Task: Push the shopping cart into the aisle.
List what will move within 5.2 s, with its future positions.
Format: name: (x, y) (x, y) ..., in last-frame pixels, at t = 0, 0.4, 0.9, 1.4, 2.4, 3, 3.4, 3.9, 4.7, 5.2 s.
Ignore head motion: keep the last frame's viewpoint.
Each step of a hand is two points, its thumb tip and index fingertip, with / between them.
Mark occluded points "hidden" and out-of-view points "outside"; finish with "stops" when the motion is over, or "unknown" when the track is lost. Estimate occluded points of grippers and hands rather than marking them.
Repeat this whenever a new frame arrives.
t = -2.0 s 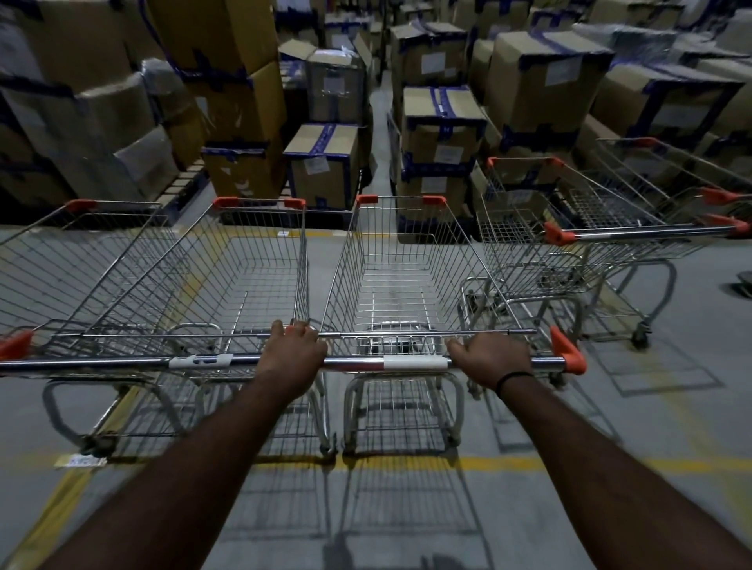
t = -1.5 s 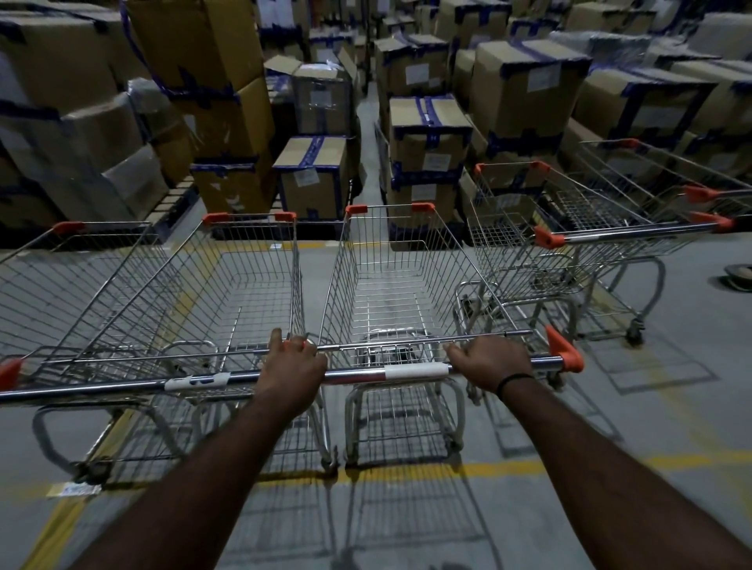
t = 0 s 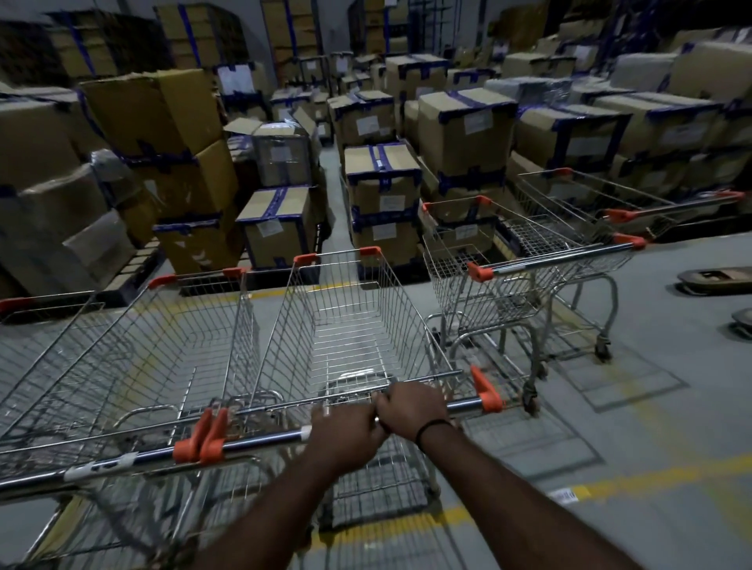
wire shopping cart with two orange front corners: (484, 273) (484, 273) (484, 273) (489, 268) (489, 271) (501, 294) (512, 309) (514, 316) (520, 321) (530, 328)
left hand: (393, 420)/(379, 414) (394, 427)/(391, 422) (415, 333)/(408, 337) (494, 269)/(492, 272) (538, 259)/(516, 280) (560, 301)/(529, 325) (586, 327)/(539, 349) (598, 341)/(546, 364) (601, 345)/(553, 374) (621, 358)/(565, 387)
right hand: (376, 389)/(390, 398) (392, 383)/(396, 397) (422, 341)/(433, 356) (526, 252)/(536, 266) (575, 249)/(591, 264) (623, 290)/(654, 308) (651, 317)/(679, 336) (660, 325)/(689, 343) (669, 331)/(700, 353) (686, 345)/(716, 370)

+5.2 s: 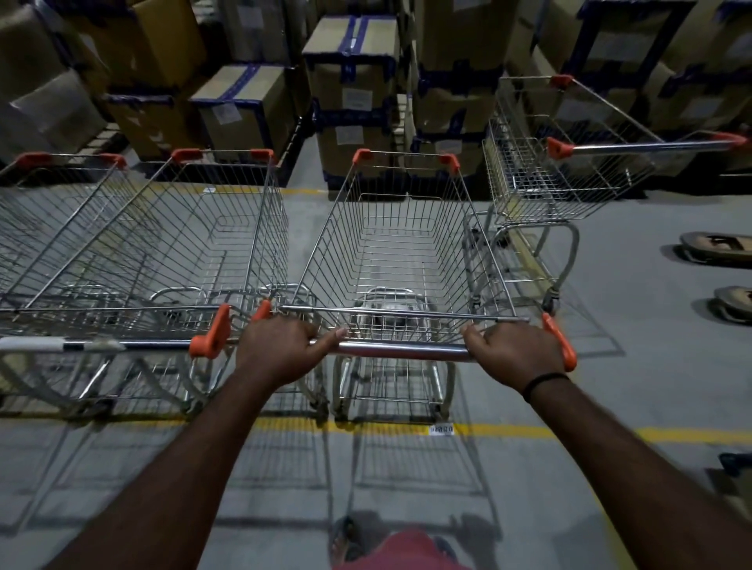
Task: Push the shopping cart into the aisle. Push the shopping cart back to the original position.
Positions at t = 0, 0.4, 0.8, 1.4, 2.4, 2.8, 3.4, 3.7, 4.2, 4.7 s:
wire shopping cart with two orange front corners: (399, 270) (402, 272) (402, 273) (400, 276) (343, 271) stops
wire shopping cart with one orange front corner: (555, 162) (555, 162) (555, 162) (555, 162) (555, 162) (555, 162) (555, 162) (555, 162) (552, 165) (534, 168)
left hand: (346, 327)/(318, 344) (350, 332)/(324, 347) (349, 333)/(319, 353) (344, 319)/(321, 349) (461, 331)/(446, 339) (558, 282)/(548, 293) (715, 195)/(696, 208) (694, 140)/(679, 152) (652, 124)/(639, 135) (627, 131)/(595, 157)
right hand: (466, 324)/(498, 357) (472, 331)/(506, 364) (472, 332)/(506, 366) (446, 333)/(469, 358) (462, 321)/(464, 332) (579, 267)/(574, 277) outside (749, 150)/(751, 165) (717, 113)/(718, 126) (682, 132)/(683, 152)

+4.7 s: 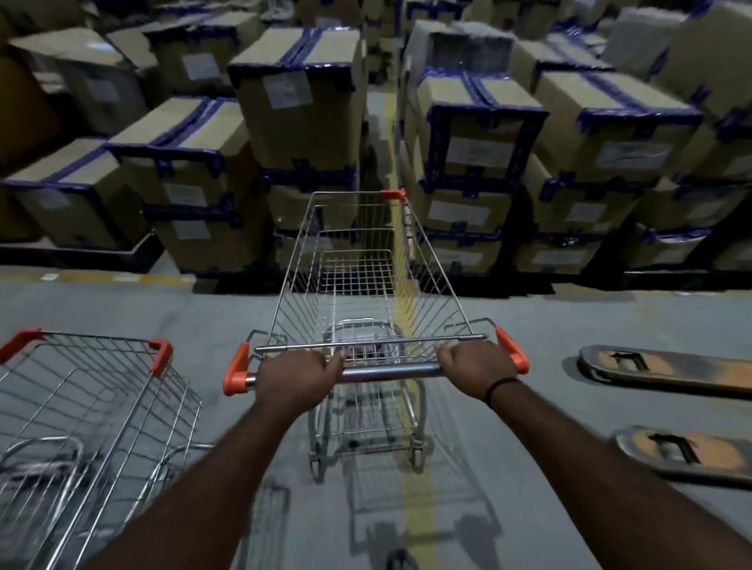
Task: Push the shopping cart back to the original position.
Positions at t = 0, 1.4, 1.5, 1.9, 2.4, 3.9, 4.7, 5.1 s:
wire shopping cart with one orange front corner: (364, 300) (359, 351) (350, 359) (337, 384) (325, 425) (308, 500) (320, 507) (322, 509)
left hand: (344, 350)/(318, 375) (269, 526)/(232, 533) (247, 550)/(209, 551) outside outside outside outside outside
right hand: (439, 343)/(454, 366) (413, 499)/(445, 542) (409, 517)/(442, 559) outside outside outside outside outside

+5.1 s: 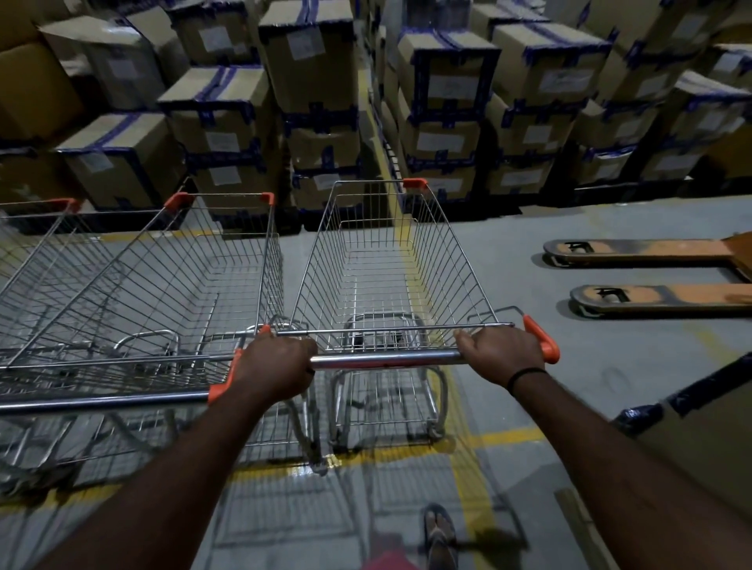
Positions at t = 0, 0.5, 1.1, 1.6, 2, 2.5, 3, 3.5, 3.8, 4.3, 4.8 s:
left hand: (308, 365)/(307, 359) (334, 372)/(324, 358) (460, 322)/(446, 322) (458, 308)/(443, 312) (433, 309)/(420, 313) (417, 314)/(402, 323) (407, 312)/(391, 321) (447, 336)/(428, 340) (422, 323)/(400, 330) (427, 338)/(408, 343) (440, 348)/(422, 349)
right hand: (458, 330)/(484, 358) (455, 328)/(476, 356) (501, 313)/(505, 311) (494, 304)/(491, 289) (443, 269)/(438, 260) (445, 291)/(443, 294) (431, 254)/(435, 258) (431, 222)/(417, 231) (430, 224)/(443, 224) (434, 240)/(442, 237) (455, 258)/(452, 261)

